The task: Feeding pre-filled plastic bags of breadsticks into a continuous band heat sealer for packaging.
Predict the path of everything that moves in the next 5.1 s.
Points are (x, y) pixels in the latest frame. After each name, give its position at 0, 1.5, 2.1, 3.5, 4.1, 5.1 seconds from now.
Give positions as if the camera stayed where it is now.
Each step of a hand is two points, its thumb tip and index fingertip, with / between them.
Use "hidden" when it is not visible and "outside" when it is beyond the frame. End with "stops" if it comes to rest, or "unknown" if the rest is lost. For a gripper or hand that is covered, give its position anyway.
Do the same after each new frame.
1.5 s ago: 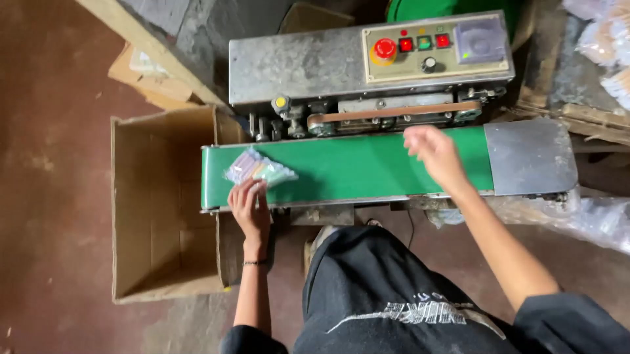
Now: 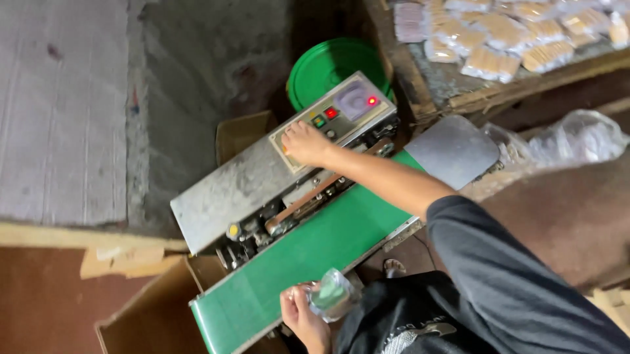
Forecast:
bag of multicolored sticks: (332, 295) (451, 156) (432, 148) (391, 174) stops
bag of tan breadsticks: hidden hidden hidden (481, 31) (471, 109) (434, 168)
left hand: (297, 289)/(308, 295) (417, 145)/(418, 146) (400, 151)/(401, 150) (402, 188)/(386, 184) (504, 87)/(473, 83) (407, 156)/(404, 160)
right hand: (284, 154)/(289, 138) (436, 131)/(435, 136) (418, 122)/(421, 125) (470, 20)/(471, 10) (463, 105)/(465, 90) (422, 135)/(422, 134)

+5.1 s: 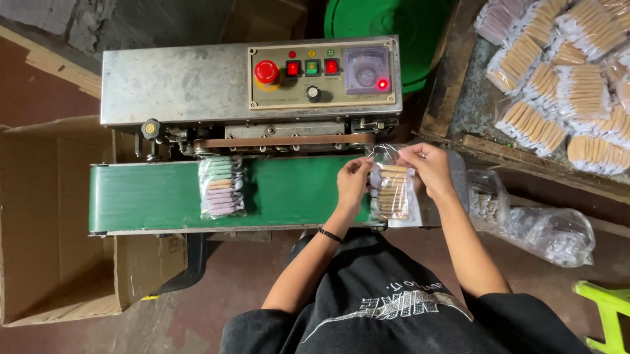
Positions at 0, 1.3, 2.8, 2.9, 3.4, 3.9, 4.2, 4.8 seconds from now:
bag of tan breadsticks: (392, 189) (363, 174) (214, 173) stops
bag of tan breadsticks: (530, 126) (530, 126) (393, 192) (393, 193) (383, 177) (359, 168) (162, 171) (162, 171)
bag of tan breadsticks: (512, 65) (512, 65) (512, 65) (512, 65) (512, 65) (512, 65) (507, 61) (487, 112)
left hand: (373, 162)/(371, 163) (327, 154)/(324, 155) (372, 151)/(381, 156) (381, 163)/(382, 164) (368, 155)/(369, 155) (332, 165)/(326, 158) (298, 190)/(282, 179) (378, 189)/(374, 166)
right hand: (402, 153)/(404, 150) (470, 115)/(465, 117) (409, 154)/(402, 162) (406, 147)/(402, 157) (396, 133)/(394, 140) (486, 83)/(510, 58) (490, 73)/(501, 63) (497, 111)/(515, 94)

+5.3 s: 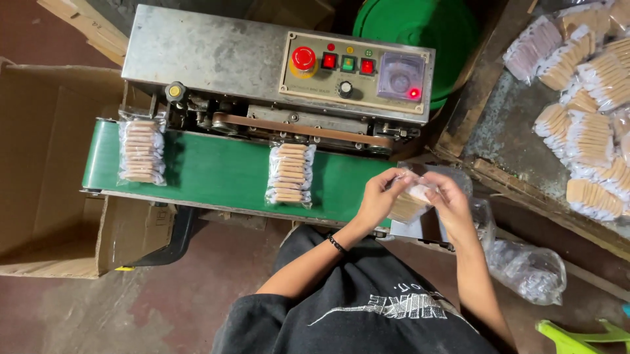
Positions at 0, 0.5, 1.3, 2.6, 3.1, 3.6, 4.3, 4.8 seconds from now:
bag of tan breadsticks: (408, 200) (406, 196) (388, 181) (217, 145) stops
bag of tan breadsticks: (591, 140) (591, 140) (591, 140) (562, 157) (454, 188) (415, 193) (409, 186) (385, 176)
left hand: (412, 179)/(415, 174) (387, 162)/(397, 159) (366, 155)/(366, 155) (403, 184)/(408, 168) (447, 170)/(455, 171) (413, 176)/(412, 173) (390, 164)/(390, 164) (361, 157)/(360, 156)
right hand: (426, 188)/(429, 173) (429, 166)/(423, 168) (405, 147)/(406, 148) (575, 128)/(597, 128) (415, 200)/(478, 176) (427, 178)/(427, 175) (426, 155)/(425, 163) (496, 131)/(494, 128)

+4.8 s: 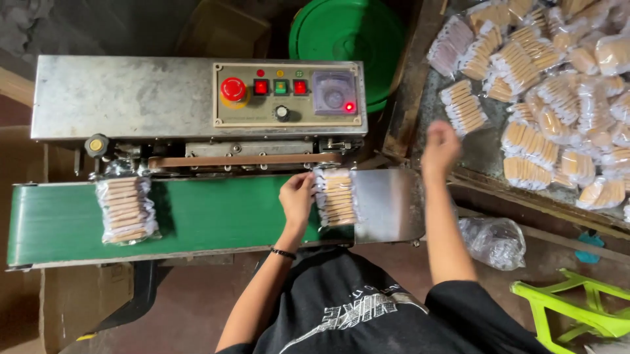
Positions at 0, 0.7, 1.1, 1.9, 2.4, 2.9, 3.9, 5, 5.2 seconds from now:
bag of tan breadsticks: (336, 197) (290, 208) stops
bag of tan breadsticks: (463, 107) (470, 118) (439, 169) (325, 242) (346, 231) (343, 205) (233, 238) stops
bag of purple breadsticks: (449, 46) (449, 46) (449, 46) (449, 46) (449, 46) (449, 46) (446, 48) (466, 146) (419, 197)
left hand: (314, 176)/(313, 175) (345, 199)/(350, 182) (449, 184)/(437, 154) (343, 200)/(354, 194) (341, 185)/(346, 187) (330, 176)/(333, 175) (295, 214)/(275, 196) (391, 212)/(395, 192) (411, 214)/(405, 181)
right hand: (434, 128)/(432, 126) (457, 105)/(471, 87) (440, 168)/(464, 158) (360, 203)/(358, 191) (368, 177)/(369, 180) (364, 161)/(365, 167) (437, 36)/(458, 19) (484, 130)/(495, 137) (439, 188)/(451, 199)

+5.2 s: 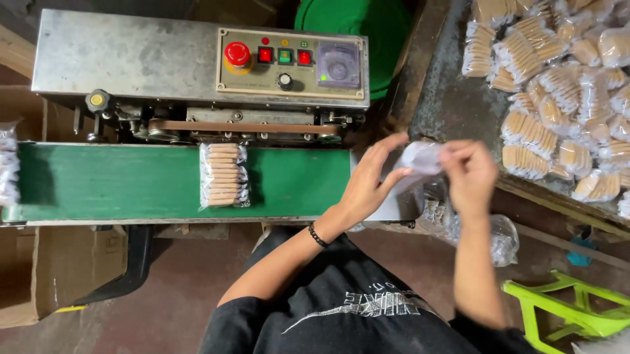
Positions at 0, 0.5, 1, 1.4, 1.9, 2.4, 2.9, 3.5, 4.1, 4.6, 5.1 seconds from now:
bag of purple breadsticks: (418, 162) (362, 208) (363, 207) (360, 198) (331, 193) (328, 168) (326, 177) (346, 179) (326, 161) (140, 153) (140, 153)
bag of tan breadsticks: (478, 49) (478, 49) (478, 49) (478, 49) (478, 49) (478, 49) (478, 49) (478, 49) (478, 49) (483, 35) (487, 20)
left hand: (411, 168)/(407, 135) (378, 184)/(377, 180) (372, 183)/(370, 180) (371, 181)/(367, 172) (367, 181)/(363, 180) (349, 182)/(340, 184) (350, 166)/(349, 159) (340, 160)/(341, 161) (314, 149)/(316, 151) (267, 168)/(255, 157) (228, 218)/(215, 212)
right hand: (439, 150)/(451, 162) (384, 181)/(382, 176) (386, 178)/(382, 175) (384, 174)/(379, 172) (364, 200)/(372, 182) (357, 198)/(363, 153) (362, 161)/(364, 143) (368, 148)/(371, 153) (347, 137)/(348, 141) (461, 53)/(479, 40) (464, 35)/(471, 25)

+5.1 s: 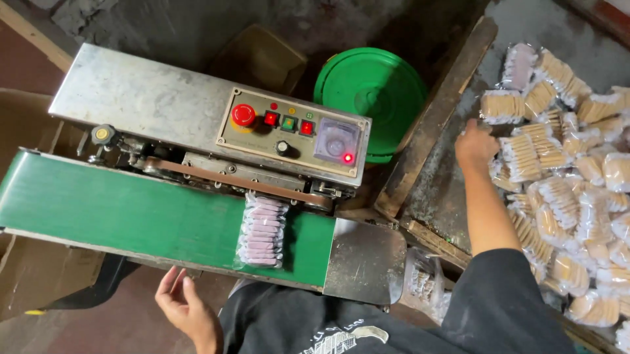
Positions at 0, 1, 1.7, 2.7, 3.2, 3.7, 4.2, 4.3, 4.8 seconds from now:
bag of tan breadsticks: (482, 133) (277, 314) (307, 275) (278, 230) stops
bag of tan breadsticks: (502, 106) (502, 106) (502, 106) (502, 106) (502, 111) (447, 183) (334, 259) (324, 262) (318, 264)
left hand: (184, 281)/(172, 273) (318, 254)/(321, 250) (320, 231)/(322, 230) (247, 245)/(237, 228) unknown
right hand: (464, 135)/(472, 127) (342, 267)/(340, 267) (350, 228)/(348, 231) (461, 135)/(474, 124) (482, 110)/(525, 99) (430, 196)/(447, 170) (322, 303)/(322, 271) (320, 303)/(314, 274) (336, 236)/(335, 234)

